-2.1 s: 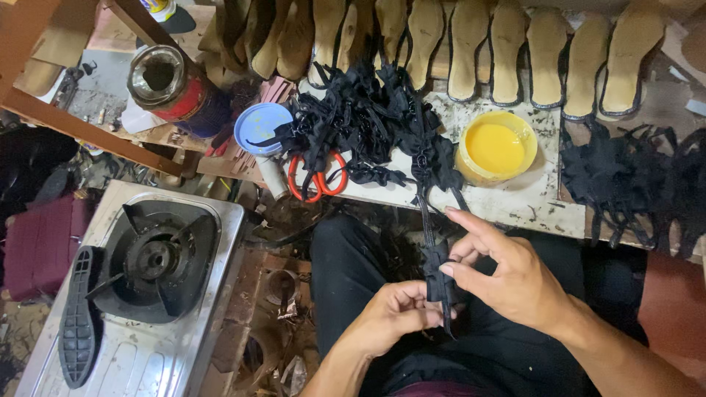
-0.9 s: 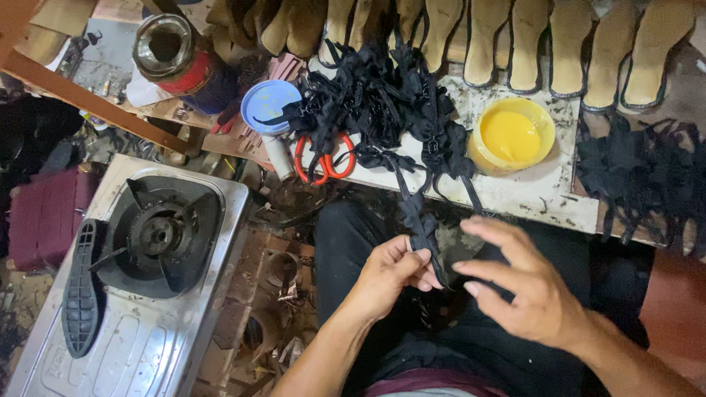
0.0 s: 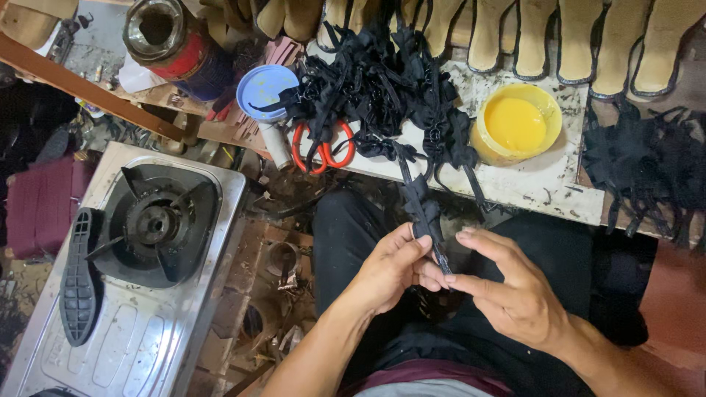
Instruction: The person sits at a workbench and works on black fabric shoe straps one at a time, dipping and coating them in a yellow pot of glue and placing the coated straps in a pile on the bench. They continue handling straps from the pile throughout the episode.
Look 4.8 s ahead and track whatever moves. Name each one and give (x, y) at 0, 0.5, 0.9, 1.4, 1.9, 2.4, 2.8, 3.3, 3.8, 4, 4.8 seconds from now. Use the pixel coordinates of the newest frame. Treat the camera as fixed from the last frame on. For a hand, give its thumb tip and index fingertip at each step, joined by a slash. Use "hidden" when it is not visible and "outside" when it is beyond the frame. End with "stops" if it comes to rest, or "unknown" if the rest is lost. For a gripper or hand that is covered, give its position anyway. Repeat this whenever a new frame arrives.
black fabric shoe strap: (421, 210) (420, 211) (420, 209) (520, 254) outside hidden hidden hidden hidden hidden hidden
black fabric shoe strap: (378, 147) (378, 147) (378, 147) (378, 147) (378, 147) (371, 153) (435, 218) (459, 296) (463, 286) (459, 293) (424, 309)
left hand: (427, 239)/(434, 240) (424, 240)/(429, 242) (424, 239)/(428, 244) (475, 296)/(480, 291) (435, 266)/(438, 259) (390, 164)/(399, 137) (444, 209)/(432, 208) (466, 288)/(462, 283) (464, 282)/(467, 274) (459, 286)/(459, 270) (430, 262)/(430, 253)
right hand: (467, 287)/(450, 278) (468, 273)/(450, 265) (480, 284)/(462, 277) (537, 270)/(583, 219) outside (634, 253)/(649, 230) (556, 274)/(572, 239) (495, 256)/(516, 209) (485, 258)/(485, 217) (479, 252)/(476, 214) (511, 159)/(529, 124)

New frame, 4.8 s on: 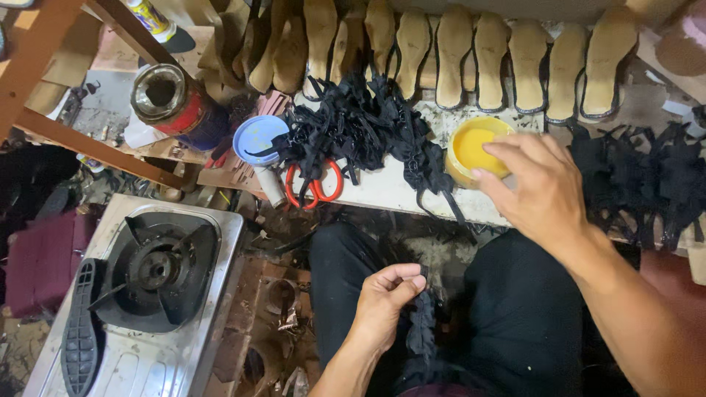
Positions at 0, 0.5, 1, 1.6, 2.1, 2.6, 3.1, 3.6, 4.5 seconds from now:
black fabric shoe strap: (421, 329) (415, 322) (427, 329) (421, 337) (424, 329) (445, 262) (432, 264) (415, 256) (420, 252)
left hand: (421, 280)/(421, 271) (416, 272)/(417, 263) (433, 275)/(437, 260) (428, 289)/(440, 260) (429, 279)/(428, 255) (430, 281)/(431, 265) (439, 289)/(434, 297) (422, 275)/(418, 283) (421, 265)/(424, 267)
right hand: (479, 179)/(490, 148) (477, 230)/(480, 222) (466, 274)/(442, 256) (474, 263)/(455, 243) (466, 259)/(451, 237) (449, 279)/(462, 223) (438, 274)/(440, 229) (480, 187)/(502, 182) (461, 302)/(438, 284)

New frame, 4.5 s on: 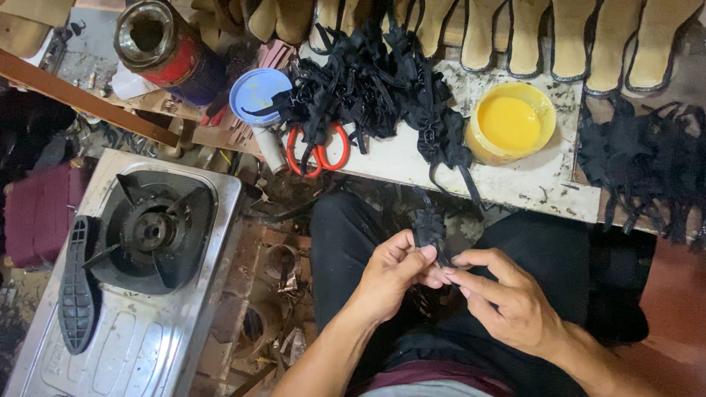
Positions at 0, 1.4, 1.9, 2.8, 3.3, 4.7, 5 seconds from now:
black fabric shoe strap: (429, 232) outside outside hidden hidden hidden hidden
black fabric shoe strap: (431, 143) (431, 143) (431, 143) (434, 170) (474, 274) (431, 307) (437, 314)
left hand: (430, 248)/(433, 250) (462, 304)/(463, 295) (450, 266)/(448, 256) (433, 205)/(440, 190) (441, 275)/(434, 247) (436, 269)/(445, 248) (442, 279)/(451, 253)
right hand: (470, 290)/(448, 270) outside outside (572, 284)/(588, 245) (483, 280)/(519, 216) (466, 275)/(459, 243) (474, 271)/(454, 256)

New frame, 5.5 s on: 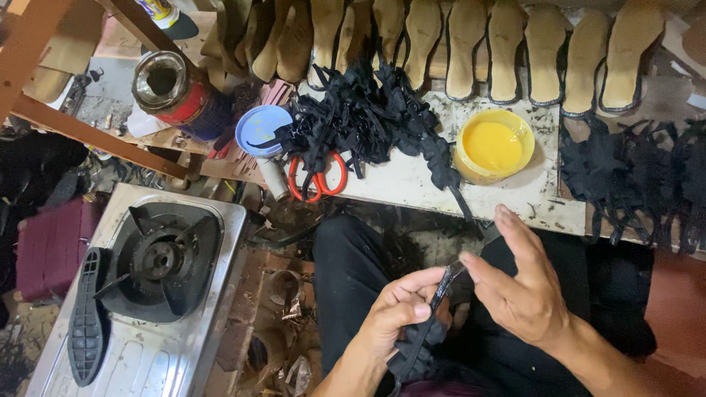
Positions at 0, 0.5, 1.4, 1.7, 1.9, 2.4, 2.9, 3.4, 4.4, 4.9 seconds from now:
black fabric shoe strap: (419, 344) (432, 303) (405, 247) (398, 238) (407, 241) (394, 233) (390, 227) (395, 229) (625, 249) outside
left hand: (425, 312)/(448, 274) (428, 275)/(423, 247) (415, 269)/(418, 266) (409, 260)/(414, 249) (417, 261)/(422, 247) (406, 255)/(417, 246) (404, 248)/(413, 244) (407, 251)/(414, 244) (451, 310)/(454, 306) (437, 298)/(439, 297)
right hand: (474, 274)/(462, 255) (444, 305)/(458, 238) (483, 188)/(502, 175) (450, 297)/(436, 270) (455, 302)/(434, 277) (454, 300)/(435, 279) (470, 289)/(449, 276) (468, 290)/(449, 278) (639, 268)/outside outside

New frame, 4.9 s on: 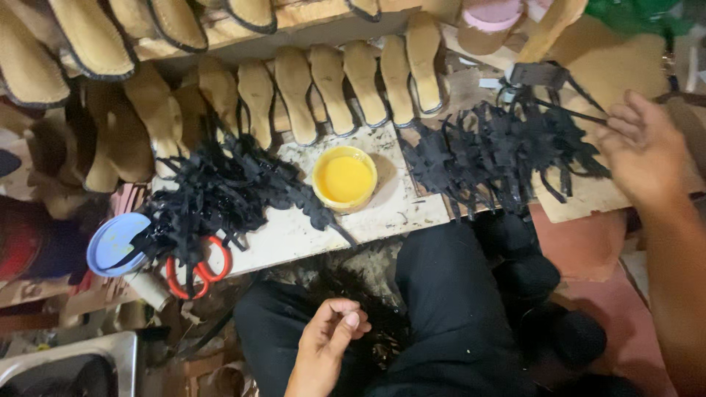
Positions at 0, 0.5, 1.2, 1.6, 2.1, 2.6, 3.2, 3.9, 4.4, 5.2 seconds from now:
black fabric shoe strap: (310, 206) (306, 197) (335, 258) (370, 302) (371, 320) (370, 318) (367, 318) (353, 339) (347, 341) (351, 361)
left hand: (353, 314)/(357, 311) (304, 231)/(302, 212) (340, 264)/(330, 248) (371, 306)/(357, 276) (361, 300)/(358, 287) (350, 293)/(347, 286) (357, 311)/(349, 280) (345, 304)/(340, 295) (334, 299)/(337, 280) (339, 321)/(345, 280)

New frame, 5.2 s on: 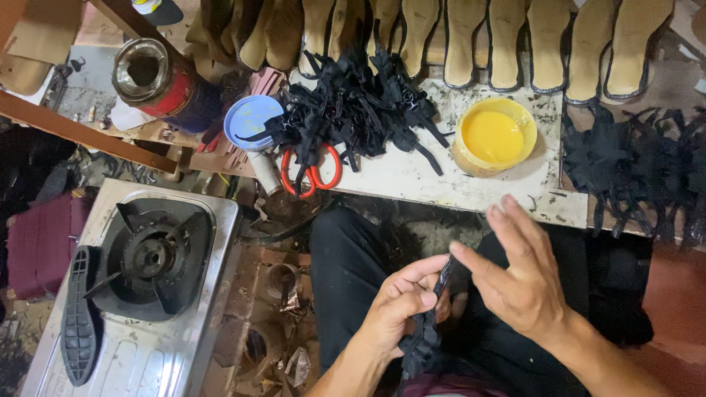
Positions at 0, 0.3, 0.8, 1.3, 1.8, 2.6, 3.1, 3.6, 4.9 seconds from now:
black fabric shoe strap: (424, 336) (429, 305) (444, 277) (415, 250) (415, 233) (415, 229) (407, 226) (470, 276) hidden
left hand: (432, 297)/(448, 260) (424, 268)/(420, 237) (442, 301)/(443, 300) (416, 271)/(412, 274) (416, 253)/(415, 255) (414, 251)/(416, 252) (408, 246)/(410, 248) (464, 301)/(462, 301) (416, 157)/(430, 140)
right hand: (474, 261)/(457, 246) (451, 289)/(463, 237) (456, 273)/(470, 216) (486, 177)/(509, 168) (455, 301)/(437, 281) (463, 300)/(441, 294) (463, 298)/(441, 293) (480, 284)/(506, 232) (644, 272)/(667, 251)

